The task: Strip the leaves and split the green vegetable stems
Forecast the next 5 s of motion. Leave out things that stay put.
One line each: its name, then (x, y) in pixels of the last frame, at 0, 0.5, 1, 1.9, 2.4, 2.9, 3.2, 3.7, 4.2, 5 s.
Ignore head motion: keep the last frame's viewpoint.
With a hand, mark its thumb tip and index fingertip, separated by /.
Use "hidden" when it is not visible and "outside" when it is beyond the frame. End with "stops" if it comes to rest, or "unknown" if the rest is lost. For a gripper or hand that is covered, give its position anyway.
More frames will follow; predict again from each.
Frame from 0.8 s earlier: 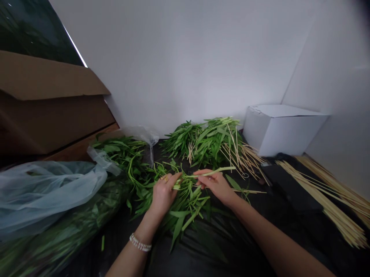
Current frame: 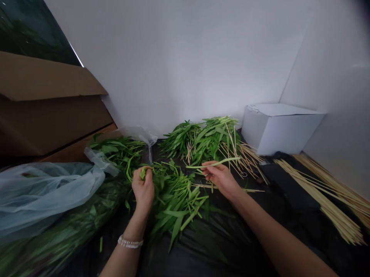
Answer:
bunch of green stem pieces and leaves: (144, 173) (162, 176) (166, 180) (162, 181) (174, 191) (177, 190) (174, 188) (140, 174) (172, 188) (178, 190)
long green vegetable stem: (213, 164) (203, 173) hidden hidden hidden hidden hidden hidden hidden hidden
curved green vegetable stem: hidden hidden hidden (212, 165) (209, 167) (206, 168) (202, 172) (205, 167) (201, 171) (198, 173)
left hand: (150, 170)/(153, 170) (168, 175)/(164, 172) (169, 178)/(171, 174) (167, 175)/(167, 169) (177, 182)/(181, 176) (181, 184)/(184, 180) (178, 183)/(180, 180) (146, 169)/(146, 167) (175, 182)/(177, 178) (180, 184)/(183, 179)
right hand: (206, 167)/(204, 167) (206, 173)/(206, 175) (203, 172)/(201, 176) (211, 163)/(212, 162) (204, 168)/(205, 168) (201, 171)/(199, 172) (206, 166)/(203, 170) (208, 165)/(204, 165) (201, 172)/(197, 169) (203, 167)/(202, 166)

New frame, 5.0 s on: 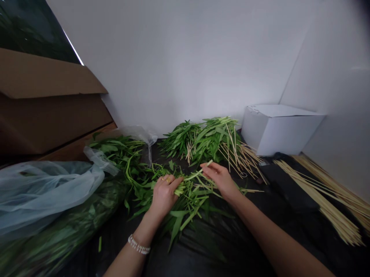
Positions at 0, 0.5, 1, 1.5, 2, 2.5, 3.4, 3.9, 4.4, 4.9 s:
bunch of green stem pieces and leaves: (178, 190) (167, 181) (163, 179) (146, 175) (180, 190) (180, 187) (143, 170) (160, 203) stops
curved green vegetable stem: (198, 173) (193, 175) (191, 175) (200, 168) (195, 179) (194, 180) hidden hidden hidden hidden
thin leafy green stem: hidden hidden hidden hidden hidden hidden hidden hidden (163, 169) (161, 154)
left hand: (179, 184)/(183, 179) (172, 179)/(175, 180) (170, 176)/(173, 178) (152, 172)/(155, 172) (185, 183)/(188, 177) (183, 184)/(184, 182) (153, 169)/(147, 159) (167, 164)/(167, 167) (163, 173)/(159, 161) (158, 157)/(159, 149)
right hand: (203, 167)/(202, 166) (197, 173)/(195, 174) (196, 174)/(193, 174) (206, 166)/(204, 166) (193, 182)/(190, 179) (191, 183)/(187, 180) (200, 176)/(198, 176) stops

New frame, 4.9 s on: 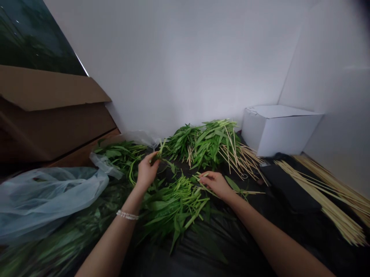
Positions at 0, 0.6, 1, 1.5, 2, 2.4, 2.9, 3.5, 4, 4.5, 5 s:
thin leafy green stem: (162, 158) (187, 170) (187, 171) (192, 174) (192, 163) (187, 168) (189, 176) (186, 174) (187, 174) (185, 175) (189, 170)
left hand: (160, 160)/(161, 153) (176, 178)/(184, 171) (175, 178)/(181, 171) (180, 181)/(186, 175) (157, 175)/(159, 164) (164, 171)/(166, 165) (180, 178)/(184, 174) (159, 168)/(160, 165) (175, 174)/(178, 172) (164, 172)/(167, 172) (173, 174)/(172, 167)
right hand: (200, 179)/(199, 179) (202, 171)/(199, 175) (204, 170)/(203, 174) (201, 172)/(200, 175) (215, 162)/(214, 165) (208, 166)/(207, 168) (202, 171)/(201, 173) stops

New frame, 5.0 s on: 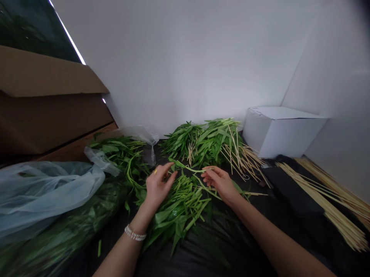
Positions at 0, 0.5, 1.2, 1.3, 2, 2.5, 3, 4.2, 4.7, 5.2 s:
thin leafy green stem: (191, 169) (191, 177) (206, 166) (212, 168) hidden hidden hidden hidden hidden hidden
arched leafy green stem: hidden hidden (164, 170) (164, 170) (163, 169) (185, 172) (189, 168) (166, 185) (165, 176) hidden
left hand: (174, 173)/(173, 166) (180, 178)/(183, 173) (152, 164)/(151, 164) (146, 161)/(145, 163) (157, 174)/(155, 174) (177, 176)/(178, 173) (171, 170)/(167, 160) (168, 169)/(171, 170) (163, 166)/(168, 166) unknown
right hand: (206, 170)/(203, 170) (203, 174)/(200, 175) (216, 164)/(214, 166) (221, 162)/(219, 165) (220, 168)/(218, 158) (197, 182)/(196, 170) (207, 169)/(204, 166) (209, 170)/(206, 162) (197, 184)/(192, 183) (184, 210)/(176, 202)

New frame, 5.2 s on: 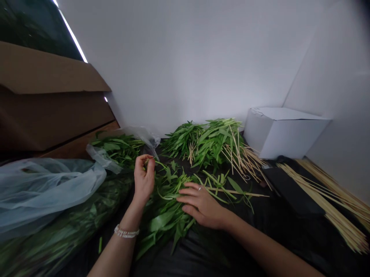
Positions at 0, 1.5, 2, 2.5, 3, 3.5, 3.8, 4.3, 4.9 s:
arched leafy green stem: hidden (188, 180) (174, 170) hidden hidden hidden hidden hidden hidden
long thick leafy green stalk: hidden hidden hidden (153, 161) (154, 160) (161, 158) (177, 152) (222, 168) (222, 169)
right hand: (184, 209)/(176, 201) (197, 183)/(193, 178) (202, 177)/(198, 178) (211, 171)/(208, 173) (208, 174)/(205, 176) (207, 175)/(205, 177) (204, 174)/(202, 176) (211, 165)/(207, 169) (209, 167)/(207, 169)

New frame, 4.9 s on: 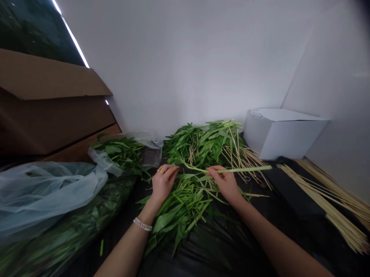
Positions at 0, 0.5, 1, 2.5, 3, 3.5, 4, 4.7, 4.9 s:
long thick leafy green stalk: (223, 171) (220, 179) (220, 183) (223, 176) (214, 166) (209, 171) (214, 167) (210, 172) (205, 169)
left hand: (177, 171)/(179, 167) (180, 172)/(181, 169) (181, 173)/(183, 170) (185, 176)/(186, 169) (181, 175)/(184, 172) (176, 172)/(180, 174) (162, 164)/(161, 158) (183, 177)/(189, 170) (182, 176)/(186, 171)
right hand: (209, 168)/(207, 170) (206, 174)/(203, 174) (204, 177)/(200, 178) (205, 171)/(202, 171) (207, 171)/(203, 169) (207, 170)/(205, 170) (213, 167)/(209, 166) (206, 172)/(202, 169) (211, 168)/(208, 167)

